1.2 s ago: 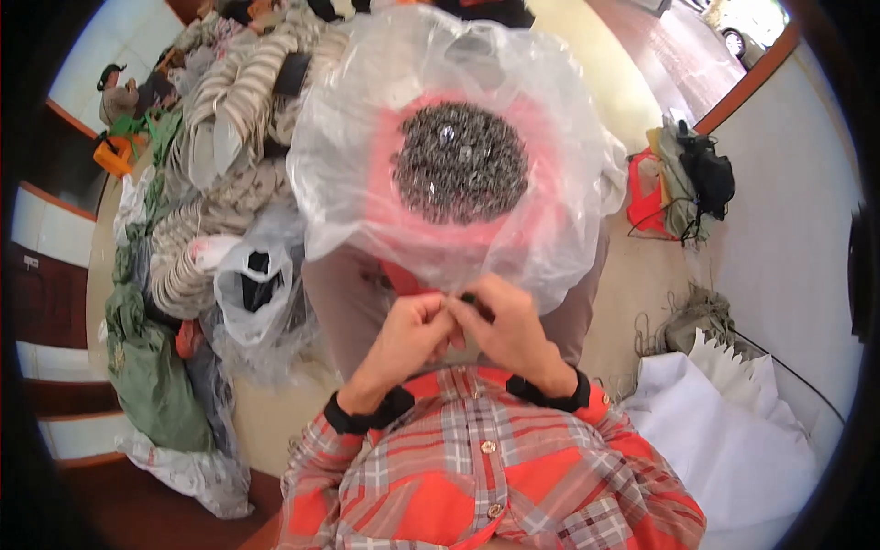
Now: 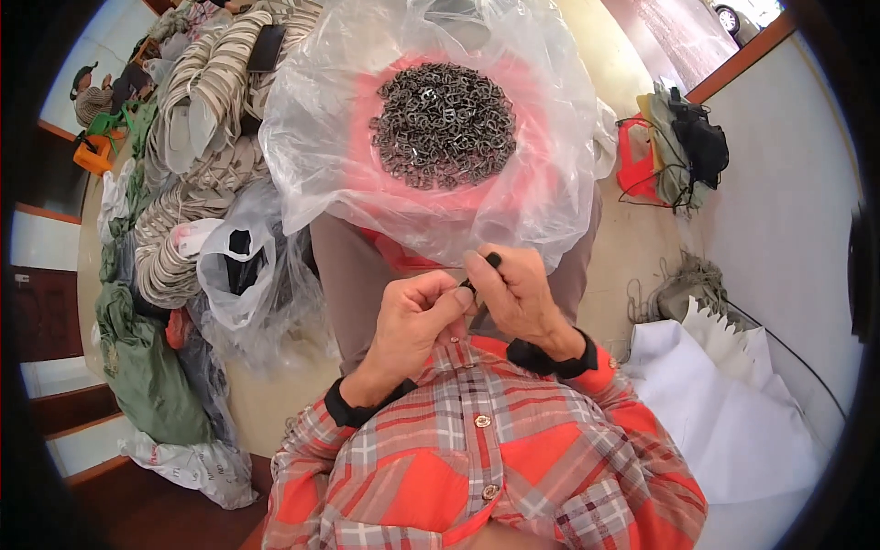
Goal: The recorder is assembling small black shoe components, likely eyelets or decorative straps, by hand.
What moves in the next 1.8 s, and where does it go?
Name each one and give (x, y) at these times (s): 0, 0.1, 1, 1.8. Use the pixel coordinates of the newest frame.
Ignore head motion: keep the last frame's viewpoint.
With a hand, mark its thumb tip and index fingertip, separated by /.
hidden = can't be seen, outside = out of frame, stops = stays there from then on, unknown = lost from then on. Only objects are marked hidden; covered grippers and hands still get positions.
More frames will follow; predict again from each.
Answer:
short black strap: (480, 271) (474, 271) (455, 287) (431, 298)
small metal buckle: hidden hidden (447, 302) (429, 315)
left hand: (467, 289)/(472, 307) (459, 291)/(464, 309) (447, 306)/(449, 324) (428, 325)/(425, 319)
right hand: (462, 276)/(472, 287) (463, 262)/(467, 291) (449, 267)/(453, 293) (458, 300)/(456, 276)

